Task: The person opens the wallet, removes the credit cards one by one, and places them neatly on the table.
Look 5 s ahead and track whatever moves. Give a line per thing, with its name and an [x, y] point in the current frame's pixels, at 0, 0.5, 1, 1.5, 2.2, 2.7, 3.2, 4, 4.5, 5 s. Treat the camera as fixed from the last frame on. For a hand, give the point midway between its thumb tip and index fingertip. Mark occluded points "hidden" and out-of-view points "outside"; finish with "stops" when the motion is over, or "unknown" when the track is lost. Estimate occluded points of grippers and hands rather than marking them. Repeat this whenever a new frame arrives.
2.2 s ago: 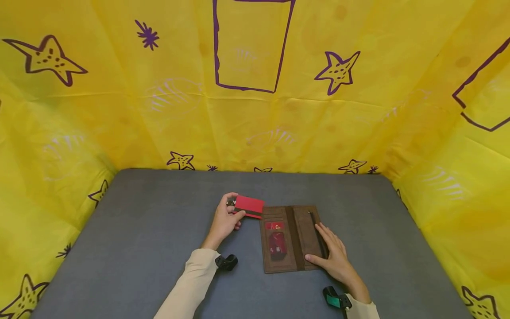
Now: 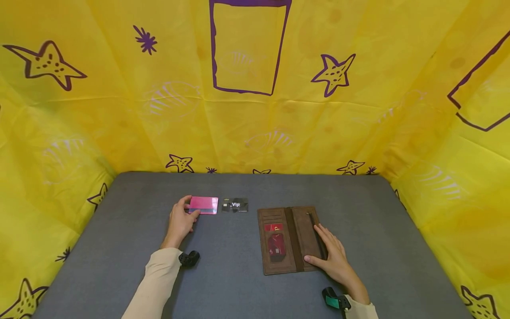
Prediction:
left hand: [190, 205] [191, 205] [192, 206] [193, 205] [220, 210] [235, 215] [248, 219] [267, 226] stops

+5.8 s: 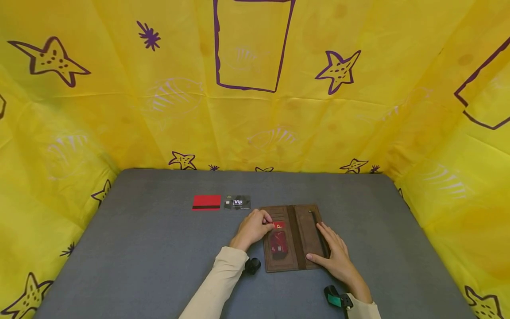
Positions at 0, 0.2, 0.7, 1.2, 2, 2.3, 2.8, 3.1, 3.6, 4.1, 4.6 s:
red card with gold VIP lettering: [277, 237] [277, 238] [277, 236] [277, 235] [277, 234] [277, 232] [276, 231] [276, 231] [276, 227] stops

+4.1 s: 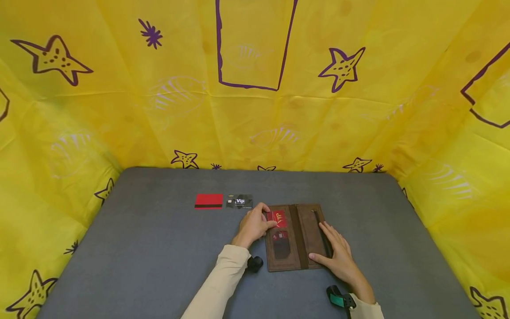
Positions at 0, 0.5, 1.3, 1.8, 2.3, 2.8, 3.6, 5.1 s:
red card with gold VIP lettering: [278, 226] [278, 224] [276, 215] [273, 212] [264, 213] [253, 209] [222, 204] [177, 201]
left hand: [271, 219] [270, 219] [269, 208] [266, 207] [258, 208] [246, 205] [213, 201] [163, 197]

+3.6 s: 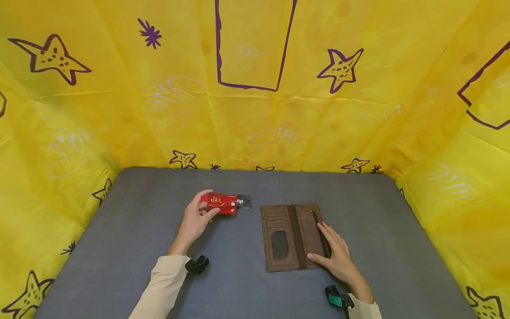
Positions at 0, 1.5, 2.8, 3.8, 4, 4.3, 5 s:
red card with gold VIP lettering: [221, 204] [175, 201] stops
left hand: [212, 201] [162, 198] [159, 203] [157, 206] [157, 207] [164, 207] [193, 208]

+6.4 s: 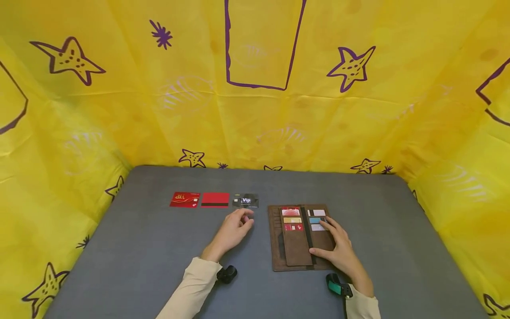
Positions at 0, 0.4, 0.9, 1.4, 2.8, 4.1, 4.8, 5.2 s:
left hand: [250, 219] [266, 221] [284, 227] stops
right hand: [315, 237] [325, 241] stops

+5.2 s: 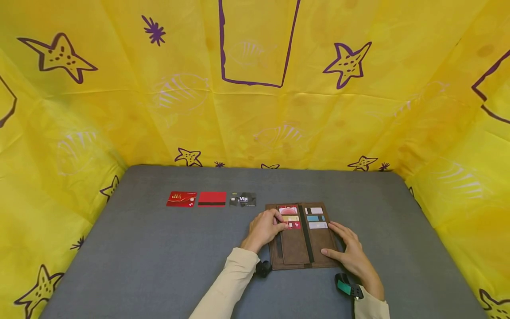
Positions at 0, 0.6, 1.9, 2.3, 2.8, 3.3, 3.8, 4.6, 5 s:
left hand: [283, 226] [284, 226] [282, 224] [281, 212] [279, 207] [278, 209] stops

